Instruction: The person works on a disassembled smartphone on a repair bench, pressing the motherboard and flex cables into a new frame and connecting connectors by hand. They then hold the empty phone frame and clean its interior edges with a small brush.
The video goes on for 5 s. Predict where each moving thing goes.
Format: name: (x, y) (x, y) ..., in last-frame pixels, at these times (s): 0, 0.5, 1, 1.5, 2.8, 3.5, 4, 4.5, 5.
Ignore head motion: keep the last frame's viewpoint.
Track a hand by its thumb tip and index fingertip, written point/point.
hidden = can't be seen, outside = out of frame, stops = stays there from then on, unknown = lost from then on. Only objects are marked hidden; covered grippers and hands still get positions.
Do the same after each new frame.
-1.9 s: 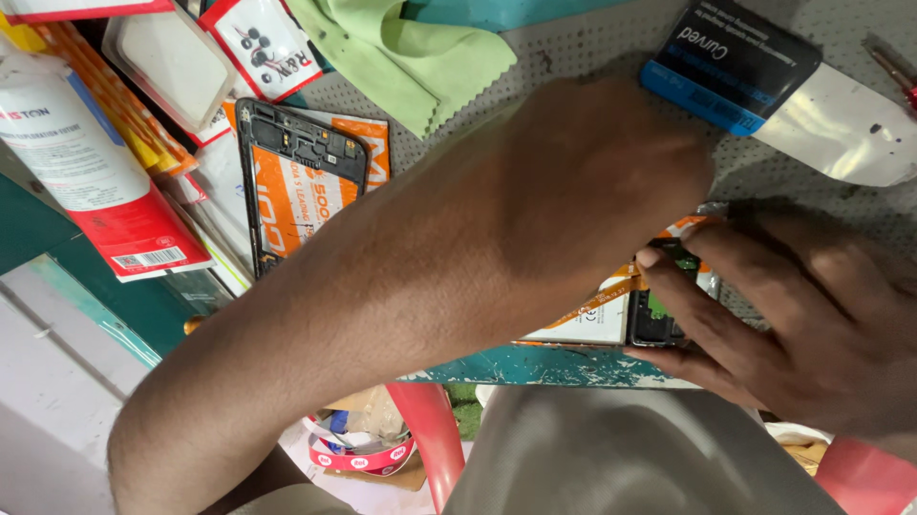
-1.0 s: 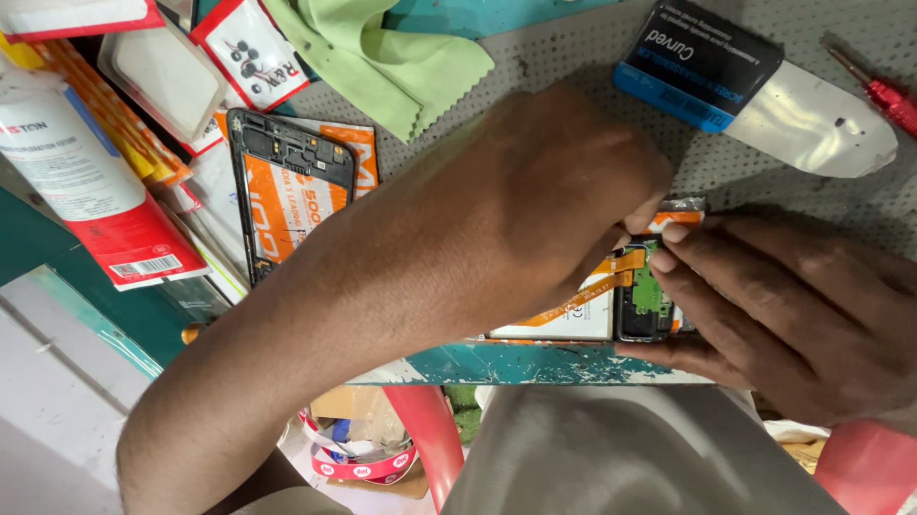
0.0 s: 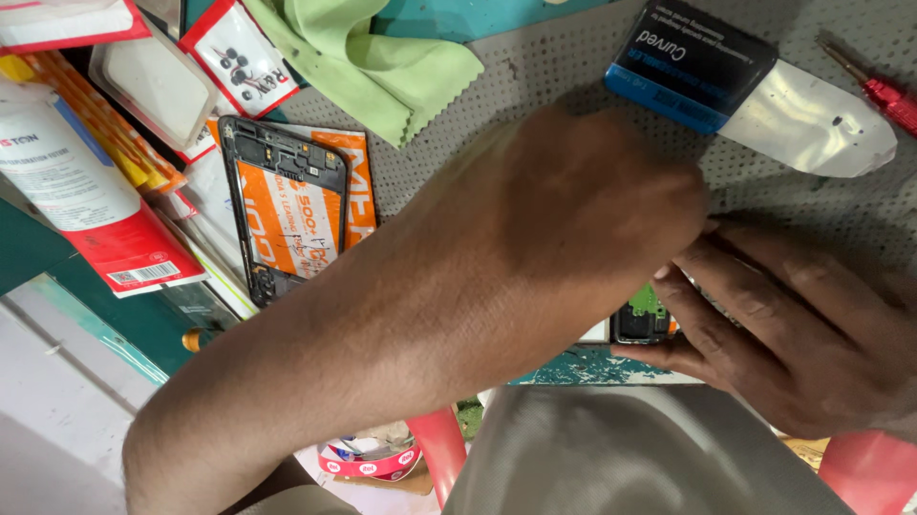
left hand: (613, 262)/(606, 252) (635, 247)/(645, 222) (536, 348)/(547, 282) (488, 400)/(484, 353) (450, 441)/(455, 403) (441, 449)/(449, 417) (443, 442)/(449, 407) (440, 438)/(446, 400) (441, 435)/(449, 394)
right hand: (646, 334)/(665, 251) (648, 335)/(664, 255) (639, 350)/(666, 261) (591, 390)/(640, 307) (565, 424)/(608, 387) (592, 461)/(616, 397) (592, 452)/(611, 360) (561, 417)/(587, 383) (572, 408)/(608, 377)

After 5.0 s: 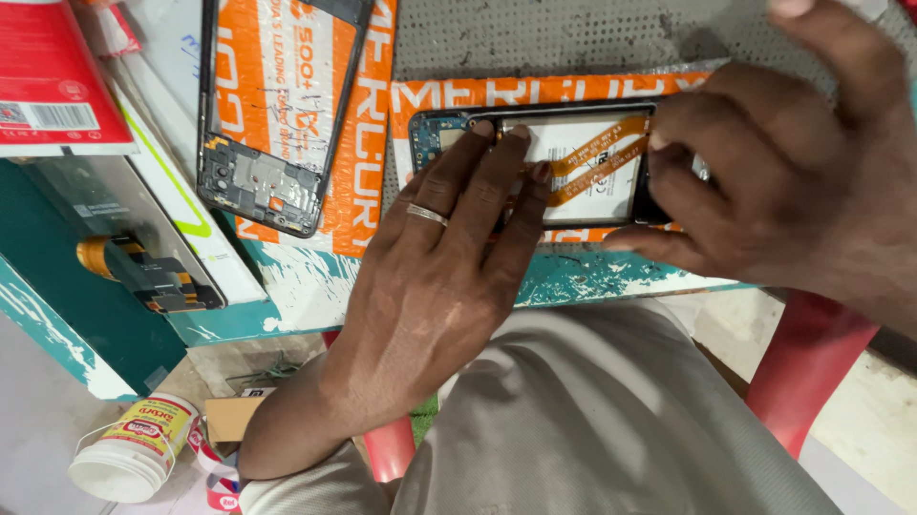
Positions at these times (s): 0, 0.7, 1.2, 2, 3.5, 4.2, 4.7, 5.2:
left hand: (506, 241)/(531, 173) (511, 238)/(537, 173) (519, 245)/(539, 187) (515, 246)/(538, 180) (454, 284)/(355, 230) (441, 273)/(326, 217) (437, 271)/(327, 209) (445, 268)/(423, 222)
right hand: (637, 220)/(693, 157) (625, 245)/(691, 167) (700, 282)/(727, 126) (622, 252)/(706, 147) (501, 319)/(500, 183) (498, 288)/(526, 176) (425, 280)/(484, 205) (479, 275)/(522, 183)

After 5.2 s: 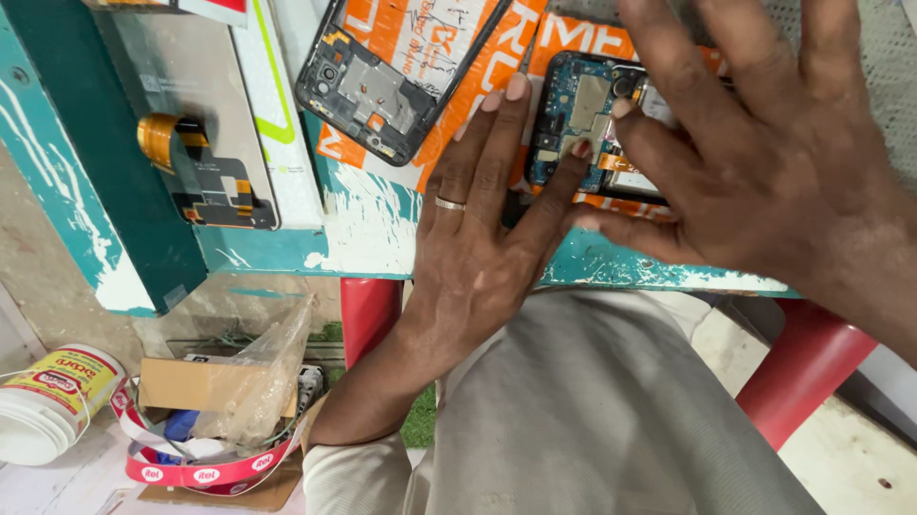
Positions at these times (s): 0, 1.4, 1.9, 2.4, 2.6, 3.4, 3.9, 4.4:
left hand: (573, 203)/(580, 145) (621, 218)/(616, 139) (621, 270)/(613, 154) (646, 256)/(640, 147) (672, 266)/(632, 181) (707, 266)/(663, 112) (658, 311)/(622, 178) (630, 263)/(609, 199)
right hand: (600, 218)/(670, 130) (696, 229)/(728, 138) (689, 237)/(720, 153) (692, 246)/(726, 158) (698, 252)/(732, 162) (697, 247)/(726, 153) (695, 249)/(732, 157) (698, 254)/(733, 158)

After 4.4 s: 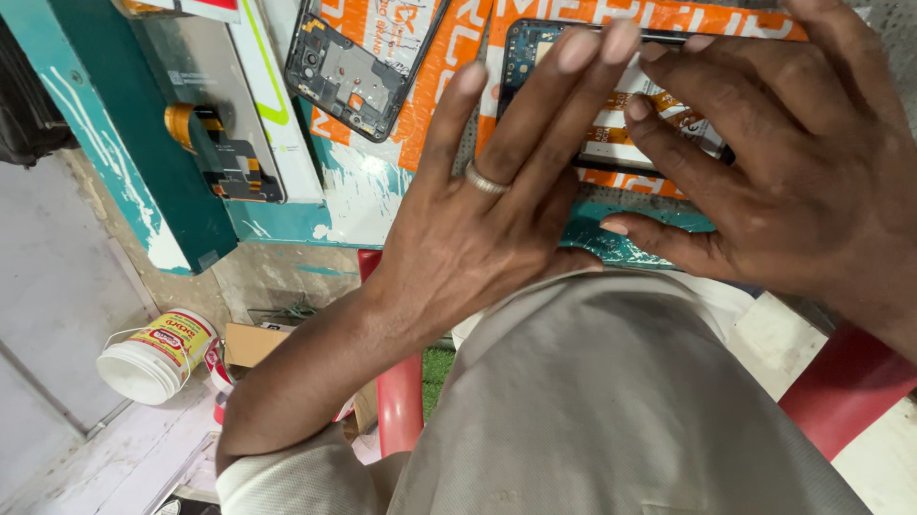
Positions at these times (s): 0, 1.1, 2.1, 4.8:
left hand: (557, 231)/(534, 165) (542, 204)/(608, 119) (596, 232)/(546, 141) (557, 240)/(487, 150)

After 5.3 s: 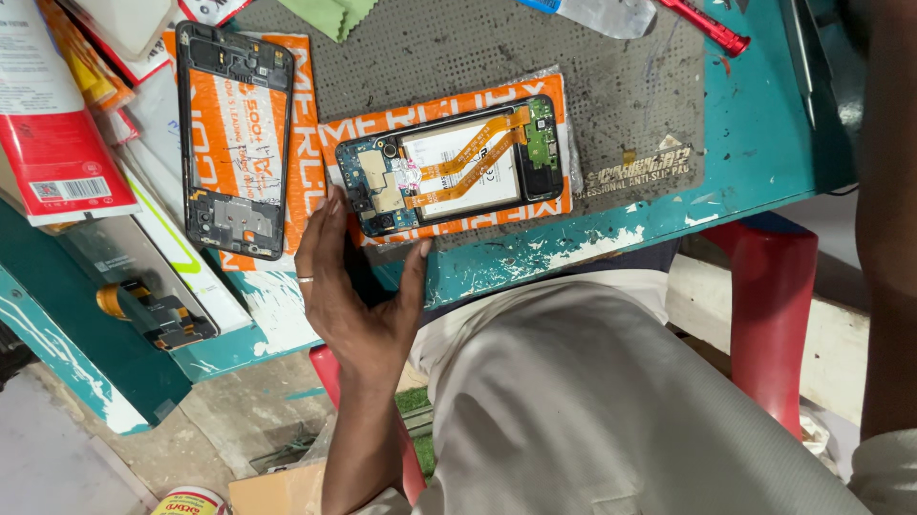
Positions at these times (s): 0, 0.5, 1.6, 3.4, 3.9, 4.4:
left hand: (424, 240)/(337, 202) (420, 241)/(332, 205) (363, 245)/(334, 196) (372, 245)/(365, 234) (373, 256)/(363, 209) (353, 229)/(361, 221)

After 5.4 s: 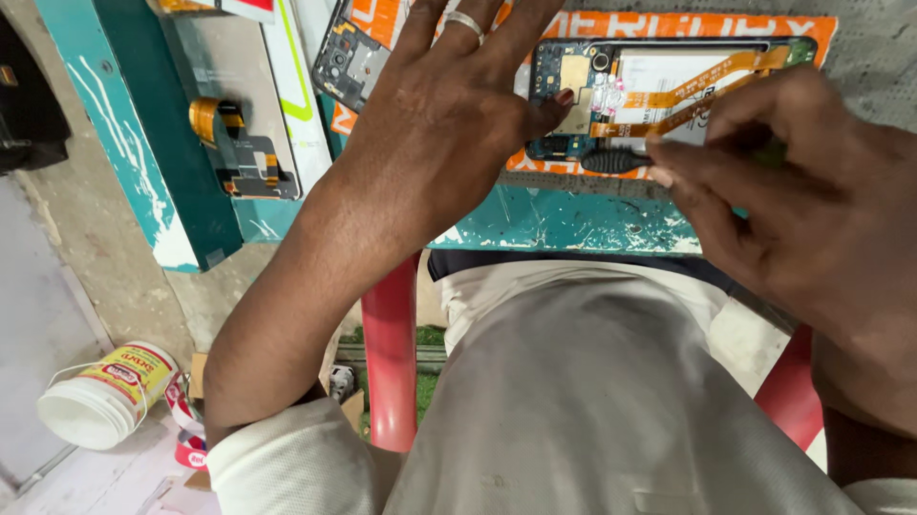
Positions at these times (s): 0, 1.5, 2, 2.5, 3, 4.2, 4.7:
left hand: (545, 118)/(531, 116) (604, 172)/(602, 120) (611, 161)/(628, 110) (616, 198)/(622, 117) (588, 230)/(571, 143) (585, 188)/(561, 163) (588, 204)/(555, 169)
right hand: (660, 167)/(649, 151) outside (782, 185)/outside (736, 237)/(886, 93) (624, 215)/(638, 139) (615, 183)/(631, 172) (670, 183)/(640, 153)

